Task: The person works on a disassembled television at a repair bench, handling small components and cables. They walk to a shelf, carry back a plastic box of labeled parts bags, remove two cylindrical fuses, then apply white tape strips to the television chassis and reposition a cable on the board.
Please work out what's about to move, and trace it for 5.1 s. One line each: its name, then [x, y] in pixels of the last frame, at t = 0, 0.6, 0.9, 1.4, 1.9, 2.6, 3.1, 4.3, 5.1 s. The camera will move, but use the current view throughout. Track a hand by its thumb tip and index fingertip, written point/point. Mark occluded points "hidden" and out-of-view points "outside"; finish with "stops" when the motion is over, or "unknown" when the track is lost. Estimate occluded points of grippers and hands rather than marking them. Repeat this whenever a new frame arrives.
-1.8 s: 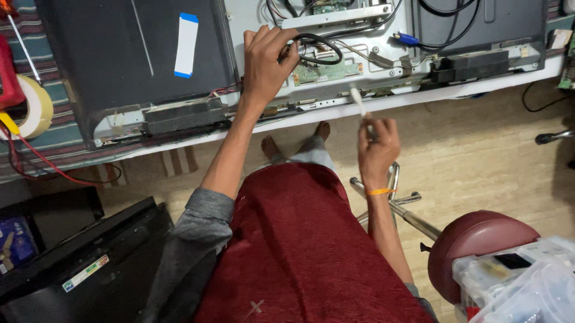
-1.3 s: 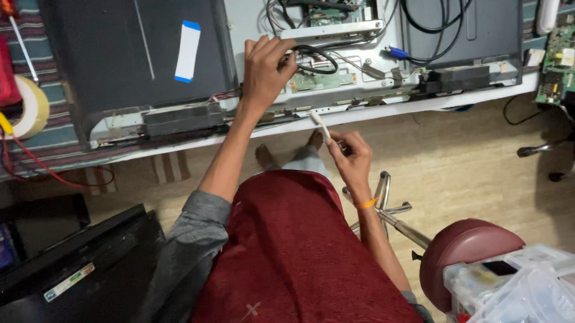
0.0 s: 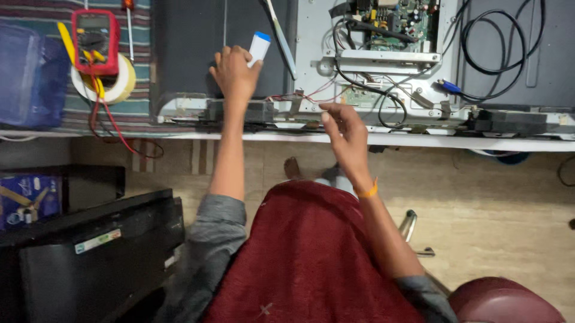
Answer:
white ribbon cable with blue ends: [256, 56] [241, 54] [232, 45] [361, 144] [354, 141] [344, 141] stops
left hand: [260, 62]/[248, 57] [243, 57]/[230, 49] [234, 48]/[229, 49] [355, 149]/[352, 150] [331, 126]/[333, 118] [330, 118]/[335, 110] [330, 118]/[335, 112] [332, 118]/[337, 111] [328, 133]/[340, 120]
right hand: [324, 116]/[323, 106] [371, 157]/[369, 148] [379, 153]/[377, 145] [363, 136]/[359, 146] [356, 132]/[349, 139] [346, 133]/[339, 141] [346, 132]/[338, 139] stops

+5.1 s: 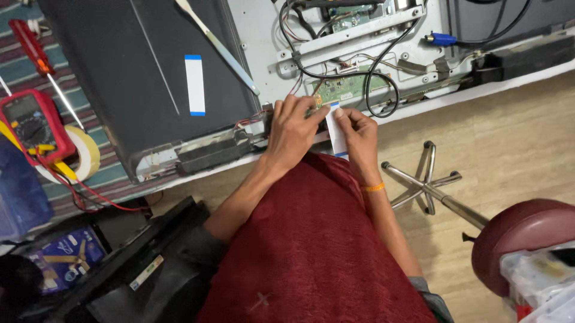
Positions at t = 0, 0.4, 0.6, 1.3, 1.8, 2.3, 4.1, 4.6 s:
white ribbon cable with blue ends: [337, 131] [338, 127] [345, 133] [348, 146] [342, 159] [338, 153] [330, 178] [330, 178]
left hand: [317, 124]/[325, 107] [314, 142]/[312, 134] [323, 130]/[319, 122] [318, 123]/[324, 106] [322, 121]/[321, 106] [322, 121]/[321, 105] unknown
right hand: [338, 113]/[333, 120] [339, 130]/[342, 124] [339, 106]/[342, 102] [347, 83]/[343, 83] [336, 89]/[350, 82] [334, 84]/[350, 79] [361, 103]/[361, 96] [355, 118]/[352, 114]

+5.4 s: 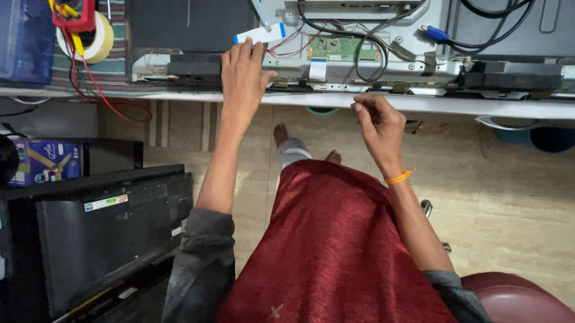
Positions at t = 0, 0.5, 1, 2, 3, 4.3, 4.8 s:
white ribbon cable with blue ends: [260, 34] [273, 37] [271, 37] [386, 106] [363, 93] [365, 95] [364, 98]
looped black cable: [371, 57] [371, 57] [371, 57] [370, 44] [360, 38] [361, 46] [363, 50]
left hand: [275, 71]/[259, 41] [269, 40]/[261, 22] [265, 37]/[257, 25] [352, 88]/[362, 61] [342, 57]/[346, 38] [345, 65]/[351, 53] [345, 70]/[352, 58]
right hand: [359, 104]/[358, 100] [358, 106]/[357, 101] [362, 107]/[362, 102] [393, 93]/[392, 91] [369, 80]/[364, 83] [371, 76]/[365, 86] [372, 78]/[367, 89]

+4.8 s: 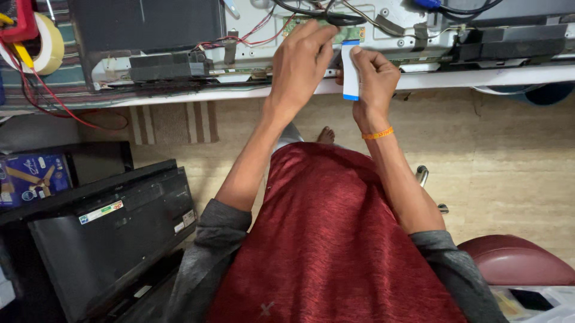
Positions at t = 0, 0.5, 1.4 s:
looped black cable: [344, 19] [354, 31] outside
left hand: [328, 43]/[333, 28] [334, 60]/[341, 46] [328, 4]/outside
right hand: [357, 48]/[352, 59] [359, 49]/[354, 58] [344, 68]/[343, 66]

